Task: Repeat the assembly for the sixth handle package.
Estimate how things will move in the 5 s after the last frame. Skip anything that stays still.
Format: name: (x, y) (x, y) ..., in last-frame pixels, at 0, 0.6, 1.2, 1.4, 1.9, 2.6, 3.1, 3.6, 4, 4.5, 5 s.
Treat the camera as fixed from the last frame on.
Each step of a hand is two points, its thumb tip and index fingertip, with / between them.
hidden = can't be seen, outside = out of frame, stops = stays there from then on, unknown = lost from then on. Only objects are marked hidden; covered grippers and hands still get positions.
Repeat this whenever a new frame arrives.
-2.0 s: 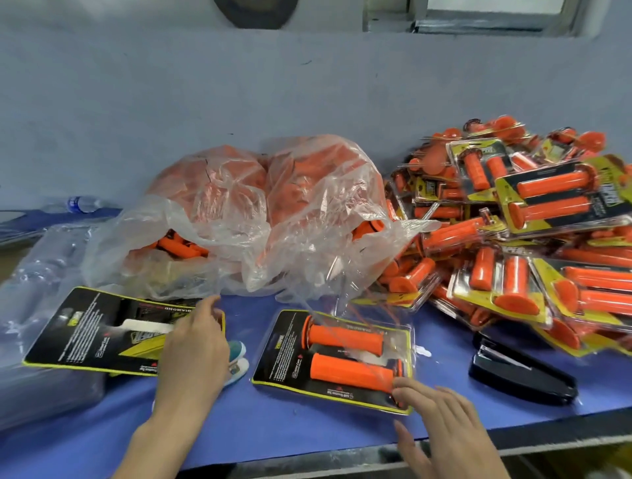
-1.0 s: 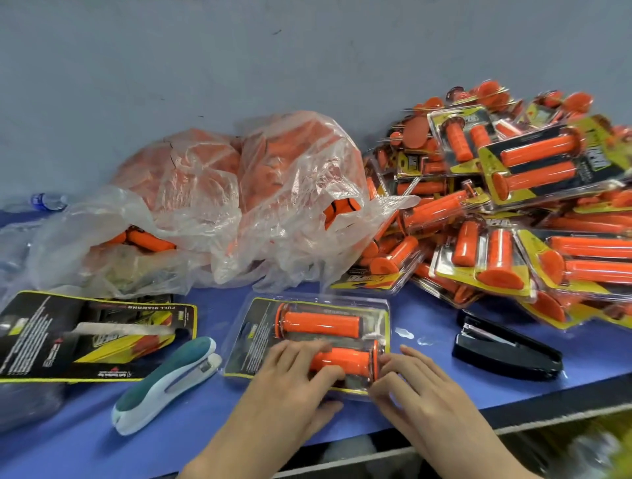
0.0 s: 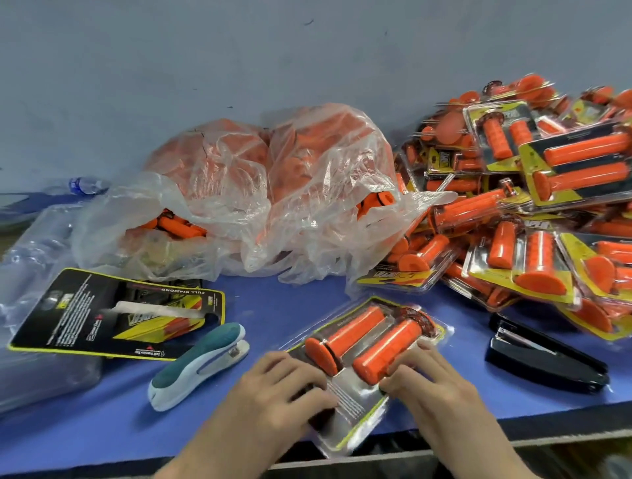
blister package of orange grips: (357, 367) (335, 359) (377, 352) (371, 350) (387, 353) (379, 361) (376, 362) (365, 351) (370, 352) (392, 347) (383, 342)
left hand: (319, 400)/(328, 407) (314, 385)/(318, 388) (338, 357)/(345, 362) (360, 369)/(364, 375) (346, 383)/(339, 389) (334, 390)/(321, 392) (324, 387)/(311, 388) (321, 396)/(309, 401) (397, 411)/(382, 415) (402, 388)/(397, 399) (313, 332)/(301, 322)
right hand: (398, 381)/(395, 392) (392, 378)/(382, 381) (434, 395)/(428, 398) (412, 389)/(415, 399) (411, 389)/(406, 361) (352, 406)/(354, 416) (354, 410)/(364, 423) (398, 400)/(394, 407) (417, 389)/(410, 378) (396, 411)/(408, 387) (406, 413)/(390, 383)

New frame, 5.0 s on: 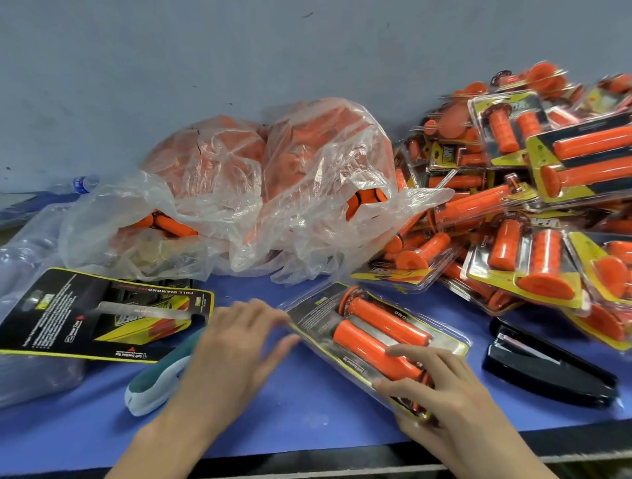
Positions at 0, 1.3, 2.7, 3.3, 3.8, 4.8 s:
blister package of orange grips: (373, 348) (371, 341) (335, 289) (286, 271) (303, 341) (305, 325)
teal and white stapler: (160, 380) (335, 412) (221, 321) (178, 301) (284, 412) (318, 414)
left hand: (297, 337)/(286, 326) (366, 353)/(360, 424) (244, 297)/(258, 281) (229, 281)/(224, 283) (314, 433)/(311, 379) (340, 351)/(357, 406)
right hand: (395, 424)/(378, 392) (372, 404)/(386, 398) (410, 311)/(395, 295) (359, 297)/(349, 282) (362, 358)/(357, 344) (368, 352)/(362, 373)

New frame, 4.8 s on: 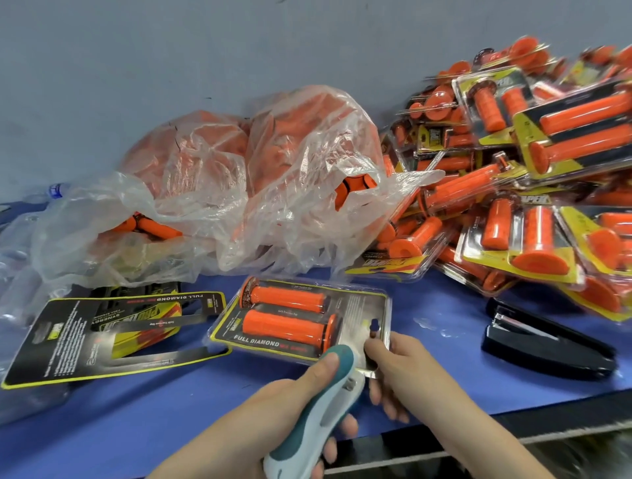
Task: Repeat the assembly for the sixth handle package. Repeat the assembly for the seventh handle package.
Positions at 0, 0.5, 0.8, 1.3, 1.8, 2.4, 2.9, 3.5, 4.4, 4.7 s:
blister package of orange grips: (301, 321) (313, 322) (313, 325) (330, 318) (339, 317) (320, 319) (313, 302) (311, 283) outside outside
teal and white stapler: (318, 415) (342, 399) (344, 401) (349, 405) (350, 403) (179, 374) (147, 378) stops
left hand: (339, 346)/(360, 400) (364, 343)/(376, 371) (357, 349)/(377, 403) (363, 338)/(376, 391) (370, 350)/(376, 406) (204, 371)/(206, 370) (264, 327)/(261, 329) (270, 282)/(301, 298) (546, 2)/(552, 12) (480, 178)/(480, 165)
right hand: (367, 344)/(362, 365) (372, 338)/(366, 361) (369, 329)/(367, 367) (348, 332)/(349, 374) (357, 329)/(349, 364) (350, 363)/(351, 349) (373, 308)/(346, 304) (386, 276)/(344, 280) (487, 247)/(447, 260) (434, 255)/(412, 262)

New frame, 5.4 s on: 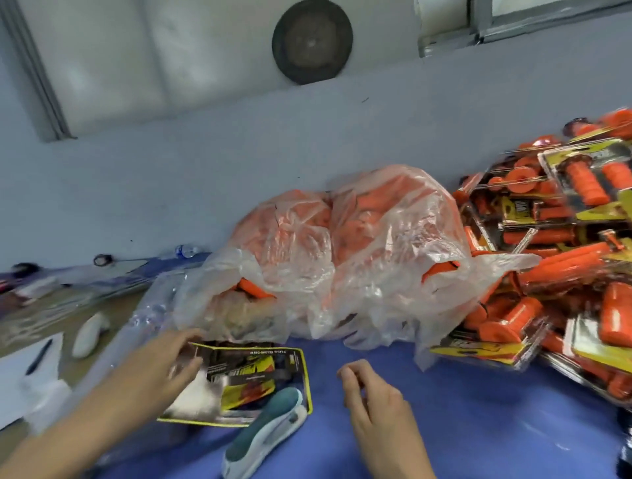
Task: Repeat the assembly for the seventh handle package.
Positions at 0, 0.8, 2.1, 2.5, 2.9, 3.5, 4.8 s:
clear plastic clamshell: hidden hidden hidden hidden hidden (129, 364) (148, 196)
left hand: (207, 359)/(206, 336) (150, 420)/(159, 353) (126, 425)/(149, 392) (123, 427)/(147, 395) (124, 420)/(150, 393) (98, 425)/(160, 388) outside
right hand: (345, 372)/(343, 379) (318, 396)/(314, 395) (305, 401)/(300, 396) (305, 402)/(301, 395) (303, 404)/(299, 395) (302, 407)/(297, 396) (324, 357)/(308, 340)

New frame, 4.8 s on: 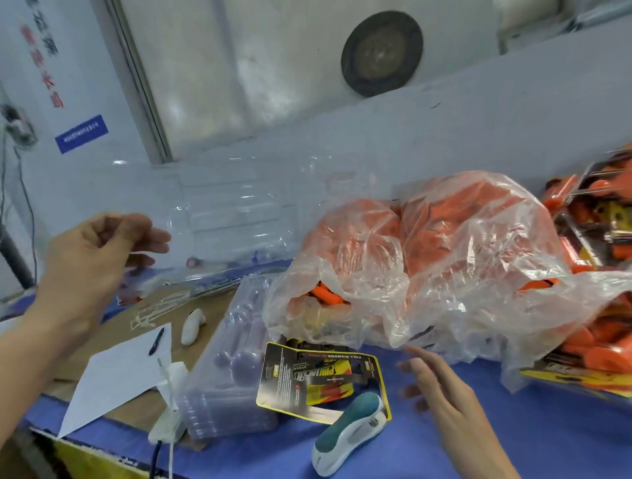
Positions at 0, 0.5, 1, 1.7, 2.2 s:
clear plastic clamshell: (262, 212) (425, 299) outside (603, 443) (582, 448)
left hand: (131, 212)/(146, 222) (247, 331)/(262, 340) (405, 414)/(412, 399) (407, 401)/(396, 373) (275, 430)/(293, 389)
right hand: (417, 363)/(399, 345) (530, 283)/(510, 285) outside (487, 419)/(474, 401) (477, 422)/(461, 411)

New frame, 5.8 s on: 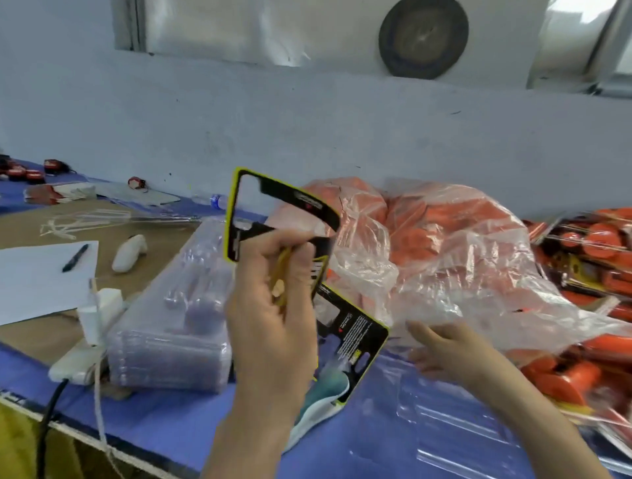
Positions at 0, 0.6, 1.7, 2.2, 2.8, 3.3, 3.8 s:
black and yellow insert card: (281, 232) (480, 411) (478, 474) (476, 465) (476, 461) (464, 459) (479, 459)
left hand: (296, 244)/(300, 237) (393, 419)/(414, 435) (426, 458)/(414, 441) (430, 450)/(408, 402) (491, 477)/(486, 446) outside (467, 454)/(450, 415)
right hand: (402, 319)/(403, 347) (600, 403)/(580, 394) (539, 442)/(532, 428) (537, 439)/(528, 420) (535, 435)/(536, 433) (537, 442)/(553, 452) (540, 444)/(554, 454)

